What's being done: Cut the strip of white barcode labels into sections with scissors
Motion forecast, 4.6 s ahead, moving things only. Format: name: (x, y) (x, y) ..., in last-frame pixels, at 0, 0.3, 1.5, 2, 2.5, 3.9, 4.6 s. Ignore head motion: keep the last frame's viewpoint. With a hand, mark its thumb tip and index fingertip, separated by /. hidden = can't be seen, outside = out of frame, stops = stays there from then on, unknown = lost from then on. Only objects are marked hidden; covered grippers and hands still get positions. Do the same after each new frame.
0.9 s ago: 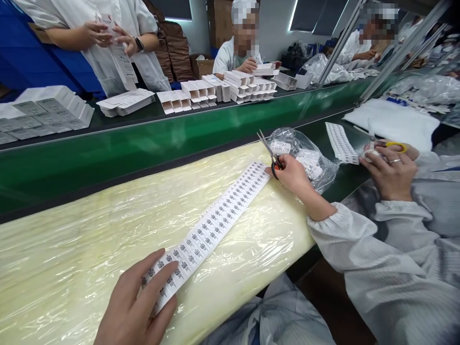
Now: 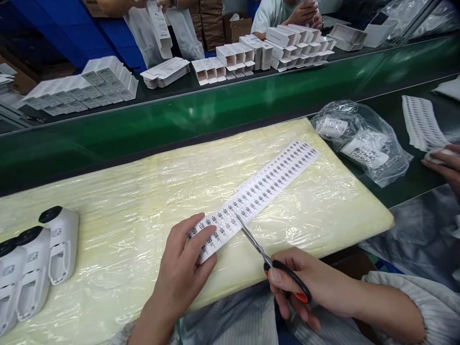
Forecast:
black and orange scissors: (269, 262) (265, 257) (258, 240) (304, 187) (316, 138) (264, 260) (257, 249)
rolled strip of white barcode labels: (210, 236) (210, 236) (210, 242) (225, 248) (209, 232) (212, 234) (214, 234)
left hand: (205, 242)/(213, 230) (206, 243)/(213, 230) (209, 250)/(215, 238) (213, 259)/(229, 251) (210, 241)/(219, 221) (209, 242)/(218, 225) (210, 242)/(220, 227)
right hand: (264, 276)/(279, 296) (260, 275)/(272, 285) (247, 260)/(259, 261) (280, 214)/(291, 201) (302, 147)/(317, 145) (256, 279)/(276, 294) (248, 266)/(269, 284)

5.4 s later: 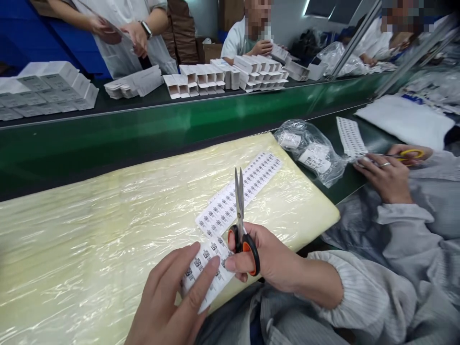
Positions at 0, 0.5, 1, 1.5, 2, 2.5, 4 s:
black and orange scissors: (240, 231) (287, 152) (290, 220) (244, 281) (238, 271) stops
rolled strip of white barcode labels: (208, 271) (179, 255) (191, 249) (191, 250) (189, 250) stops
left hand: (193, 281)/(217, 260) (175, 268)/(187, 242) (183, 259)/(195, 236) (182, 260)/(193, 237) (183, 260)/(193, 246) stops
right hand: (221, 274)/(233, 246) (281, 151)/(280, 153) (280, 269)/(278, 277) (240, 293)/(252, 317) (230, 293)/(245, 306) (227, 296)/(246, 304) (228, 298)/(250, 301)

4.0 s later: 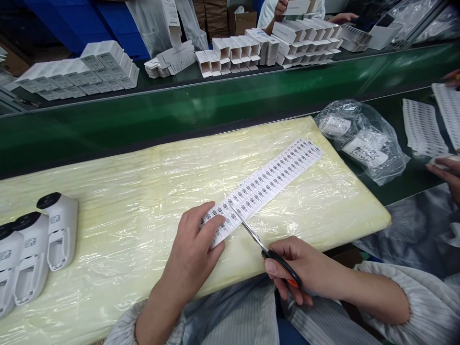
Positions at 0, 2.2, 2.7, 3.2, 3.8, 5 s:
black and orange scissors: (265, 250) (298, 165) (333, 135) (361, 160) (271, 257) (260, 242)
rolled strip of white barcode labels: (218, 222) (259, 182) (209, 225) (217, 224) stops
right hand: (257, 271)/(275, 279) (284, 188)/(287, 178) (316, 142)/(324, 143) (338, 181)/(317, 199) (271, 266)/(274, 292) (254, 256)/(269, 274)

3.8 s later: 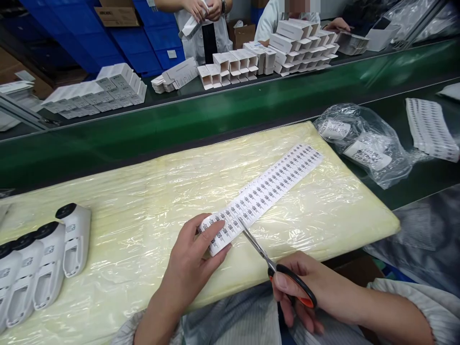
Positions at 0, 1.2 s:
black and orange scissors: (272, 265) (262, 249)
right hand: (271, 275)/(277, 302) (254, 264)/(271, 282)

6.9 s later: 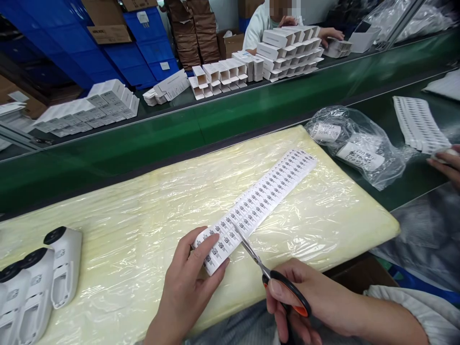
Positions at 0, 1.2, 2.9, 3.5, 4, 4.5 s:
black and orange scissors: (266, 273) (257, 263) (328, 139) (276, 289) (264, 277) (264, 276)
right hand: (265, 278)/(271, 314) (249, 279)/(264, 298) (418, 140)/(403, 149) (277, 294)/(289, 334) (261, 283)/(273, 318) (260, 284)/(274, 315)

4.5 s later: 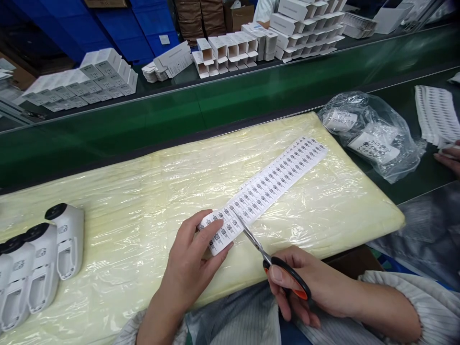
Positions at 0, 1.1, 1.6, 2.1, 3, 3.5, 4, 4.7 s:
black and orange scissors: (267, 259) (261, 233) (334, 167) (335, 131) (271, 266) (268, 258) (263, 261) (263, 262)
rolled strip of white barcode labels: (218, 231) (222, 240) (223, 240) (216, 234) (216, 233) (208, 232) (212, 234) (214, 233)
left hand: (220, 239)/(221, 224) (224, 249)/(227, 233) (213, 248)/(216, 235) (218, 244)/(220, 227) (218, 240)/(218, 223) (213, 239)/(211, 223) (216, 239)/(215, 224) (217, 241)/(218, 225)
right hand: (266, 266)/(275, 294) (252, 262)/(258, 258) (306, 188)/(315, 181) outside/(431, 131) (275, 276)/(276, 306) (271, 268)/(270, 296) (264, 270)/(266, 299) (256, 281)/(269, 294)

